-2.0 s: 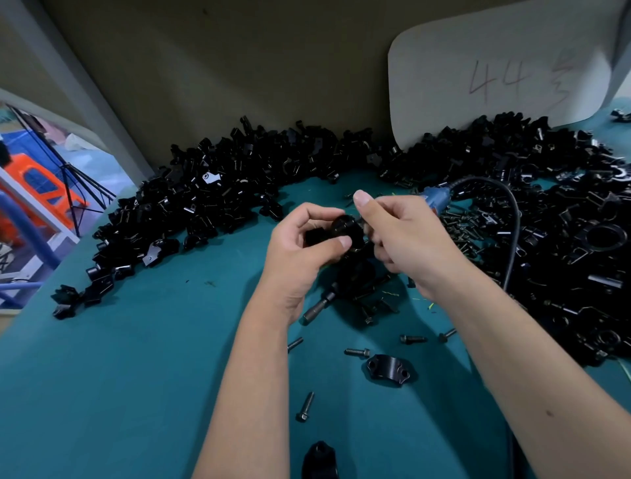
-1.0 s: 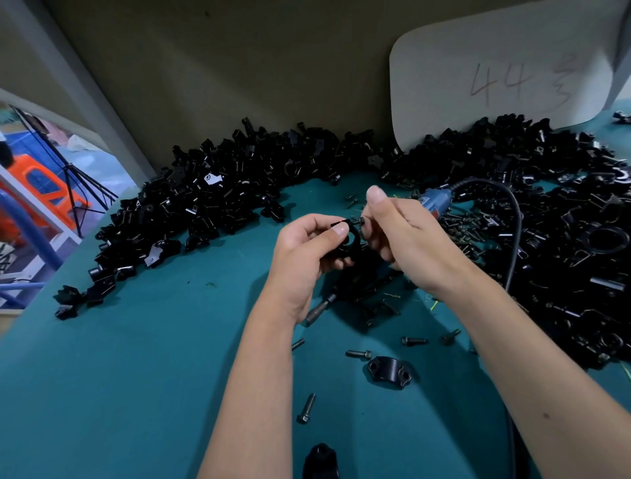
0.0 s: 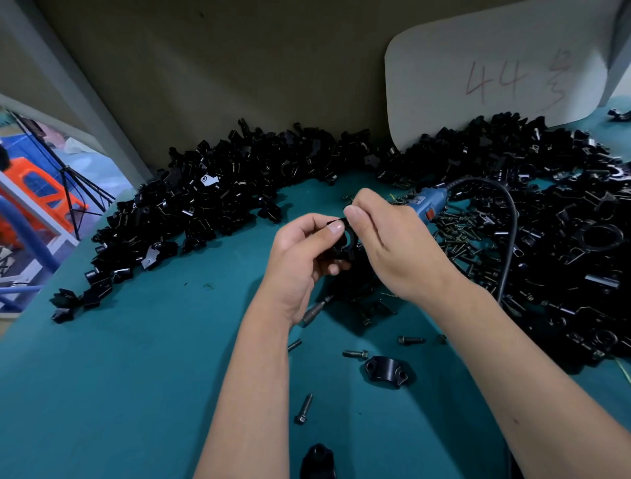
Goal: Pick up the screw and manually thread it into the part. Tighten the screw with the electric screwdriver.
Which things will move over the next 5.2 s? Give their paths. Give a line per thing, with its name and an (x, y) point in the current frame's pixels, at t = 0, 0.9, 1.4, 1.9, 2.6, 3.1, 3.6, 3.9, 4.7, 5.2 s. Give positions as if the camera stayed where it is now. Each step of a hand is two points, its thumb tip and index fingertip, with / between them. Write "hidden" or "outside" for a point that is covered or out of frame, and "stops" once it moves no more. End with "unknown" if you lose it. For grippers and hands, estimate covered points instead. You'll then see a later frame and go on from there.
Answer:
black metal clamp assembly: (339, 244) (303, 235) (295, 237) (312, 253) (326, 266) (340, 287) (358, 292) (365, 296) stops
blue electric screwdriver: (383, 247) (383, 247) (406, 213) (473, 181) (508, 178) (502, 183) (503, 175) (507, 179) (503, 180) (503, 183)
metal screw: hidden (313, 212) (307, 213) (319, 225) (337, 245) (365, 278) (374, 283) stops
left hand: (340, 227)/(343, 232) (272, 204)/(305, 226) (291, 214)/(318, 234) (322, 237)/(331, 249) (329, 247)/(350, 267) (355, 263)/(372, 297) (382, 256)/(382, 304) (378, 268)/(361, 305) (373, 272)/(362, 284) (374, 272)/(363, 290)
right hand: (349, 204)/(367, 233) (364, 218)/(382, 204) (386, 209)/(431, 190) (473, 135)/(473, 139) (537, 101)/(517, 131) (506, 119)/(508, 139) (498, 118)/(506, 133) (494, 136)/(506, 147) (493, 134)/(503, 146) (513, 114)/(502, 140)

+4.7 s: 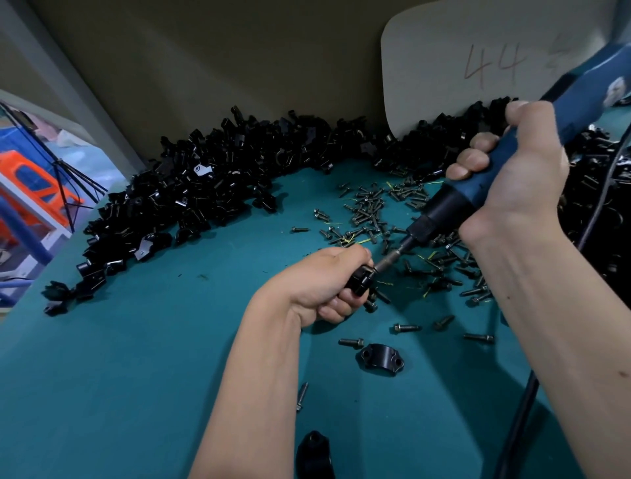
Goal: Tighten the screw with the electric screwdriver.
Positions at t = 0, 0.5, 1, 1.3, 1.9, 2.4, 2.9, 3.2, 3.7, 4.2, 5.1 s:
black metal clamp assembly: (359, 281) (361, 282) (372, 264) (350, 268) (361, 276) (366, 276) (363, 273) (321, 276) (314, 254) (318, 272) (328, 278)
blue electric screwdriver: (501, 163) (501, 166) (510, 153) (505, 158) (503, 156) (514, 156) (512, 157) (521, 164) (447, 178) (487, 174) (486, 177)
metal screw: (373, 274) (373, 275) hidden hidden hidden hidden hidden (336, 267) (328, 232) hidden hidden
left hand: (368, 260)/(358, 273) (370, 260)/(359, 278) (371, 248)/(359, 264) (348, 245)/(351, 259) (359, 246)/(352, 260) (364, 252)/(369, 266) (361, 250)/(366, 263) (339, 248)/(337, 260) (319, 222)/(321, 244) (336, 235)/(328, 256) (353, 253)/(340, 268)
right hand: (491, 116)/(501, 128) (512, 94)/(500, 123) (490, 114)/(507, 120) (511, 92)/(507, 116) (495, 109)/(508, 117) (514, 95)/(507, 120) (512, 103)/(510, 128) (584, 79)/(535, 120) (510, 137)/(450, 134) (482, 112)/(486, 142) (475, 137)/(493, 154)

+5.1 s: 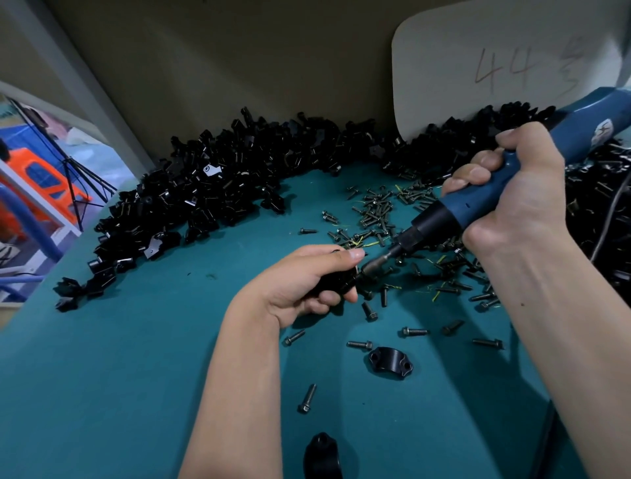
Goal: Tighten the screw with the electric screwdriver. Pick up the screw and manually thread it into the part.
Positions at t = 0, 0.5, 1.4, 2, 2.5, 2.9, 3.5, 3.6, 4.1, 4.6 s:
black metal clamp assembly: (337, 281) (310, 262) (335, 234) (339, 238) stops
blue electric screwdriver: (500, 183) (486, 189) (418, 261) stops
metal screw: hidden hidden hidden (383, 193) (365, 207) (364, 217) (359, 211) stops
left hand: (363, 256)/(349, 270) (323, 243)/(322, 244) (342, 240)/(353, 216) (350, 244)/(362, 222) (350, 245)/(364, 226) (360, 246)/(368, 231) (360, 237)/(370, 223) (360, 237)/(370, 223) (358, 235)/(369, 224) (356, 234)/(364, 222)
right hand: (488, 142)/(507, 159) (488, 107)/(476, 149) (378, 179)/(390, 204) (383, 178)/(385, 189) (374, 199)/(366, 196) (367, 211)/(361, 210) (361, 195)/(354, 204) (360, 194)/(351, 204) (355, 182)/(362, 215) (350, 201)/(349, 210)

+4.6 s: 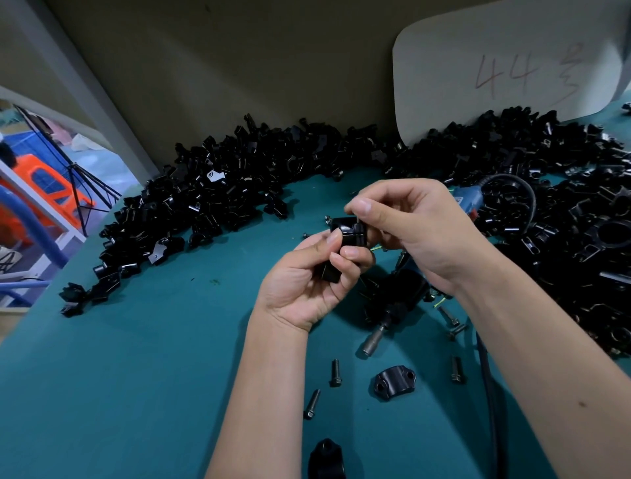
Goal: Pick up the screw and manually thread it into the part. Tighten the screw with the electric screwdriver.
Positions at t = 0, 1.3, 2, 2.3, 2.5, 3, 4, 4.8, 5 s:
black metal clamp assembly: (343, 241) (343, 233) (354, 242) (355, 235) (341, 233) (342, 225) (348, 234) (324, 220) (330, 225)
blue electric screwdriver: (417, 269) (417, 269) (417, 269) (417, 269) (417, 269) (417, 269) (417, 269) (417, 269) (435, 252)
metal screw: (357, 216) hidden hidden hidden hidden hidden hidden (328, 199) (344, 204)
left hand: (359, 239)/(367, 227) (363, 249)/(354, 220) (359, 229)/(356, 231) (361, 234)/(354, 224) (361, 236)/(346, 220) (362, 236)/(348, 220) (353, 221)/(356, 220) (338, 208)/(326, 224) (320, 203)/(352, 220)
right hand: (352, 206)/(351, 215) (362, 210)/(379, 230) (357, 205)/(369, 224) (359, 199)/(380, 227) (355, 203)/(377, 232) (364, 197)/(384, 234) (360, 201)/(378, 230) (397, 227)/(469, 195) (414, 229)/(472, 185)

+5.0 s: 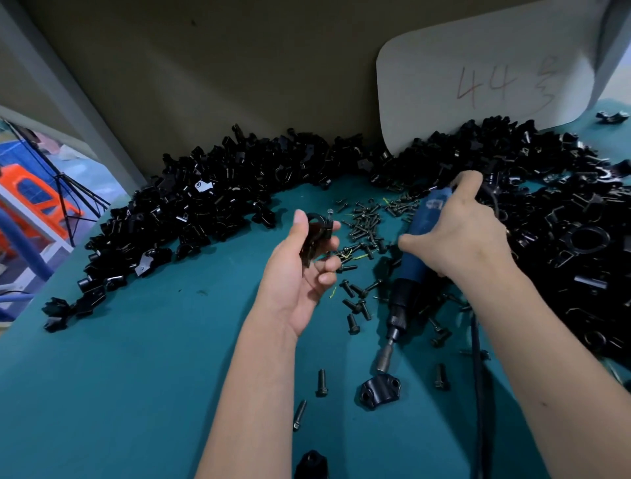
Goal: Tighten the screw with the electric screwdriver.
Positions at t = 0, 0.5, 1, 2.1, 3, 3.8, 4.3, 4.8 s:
black metal clamp assembly: (315, 235) (320, 240) (305, 250) (314, 265) (299, 267) (330, 292) (339, 304) (339, 305)
blue electric screwdriver: (412, 263) (408, 244) (416, 206) (440, 201) (434, 187) (471, 203) (470, 196) (467, 195)
metal screw: (329, 214) (330, 218) (309, 221) (332, 244) (317, 250) (347, 289) (353, 298) (353, 299)
left hand: (305, 214)/(337, 230) (311, 224)/(330, 235) (304, 233)/(333, 234) (311, 246)/(320, 255) (301, 249)/(311, 258) (341, 271)/(332, 289) (355, 276)/(352, 314) (353, 283)/(346, 311)
right hand: (399, 238)/(453, 194) (395, 208)/(407, 211) (415, 163)/(418, 168) (451, 138)/(432, 162) (496, 137)/(447, 148) (470, 147)/(483, 163) (470, 143)/(486, 155) (463, 142)/(479, 155)

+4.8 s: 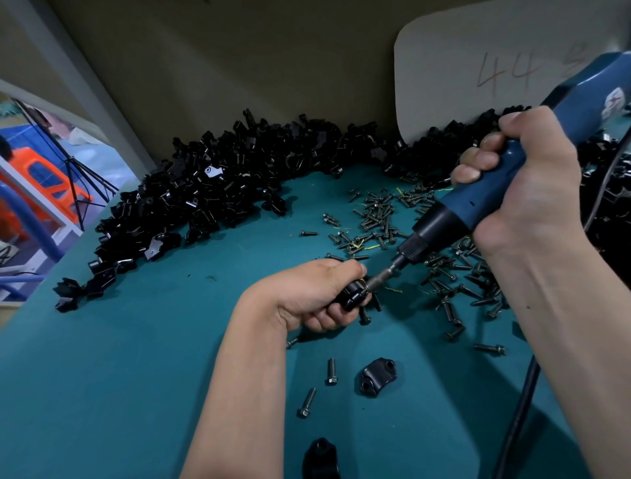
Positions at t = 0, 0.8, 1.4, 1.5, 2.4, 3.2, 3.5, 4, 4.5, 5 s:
black metal clamp assembly: (350, 294) (346, 291) (351, 299) (352, 299) (358, 289) (360, 281) stops
blue electric screwdriver: (496, 181) (493, 184) (497, 189) (499, 190) (509, 187) (501, 187) (496, 184) (495, 186) (495, 187) (492, 182)
left hand: (365, 273)/(358, 301) (367, 268)/(354, 295) (365, 278)/(372, 312) (365, 281)/(373, 313) (368, 269)/(376, 298) (358, 250)/(359, 259) (354, 250)/(353, 261) (353, 255)/(356, 264) (353, 257)/(356, 265) (352, 252)/(352, 261)
right hand: (489, 128)/(507, 141) (486, 127)/(503, 144) (493, 142)/(512, 156) (493, 146)/(513, 158) (513, 122)/(521, 147) (504, 136)/(522, 150) (495, 134)/(516, 147) (494, 137)/(510, 151) (496, 132)/(511, 151) (491, 131)/(514, 150)

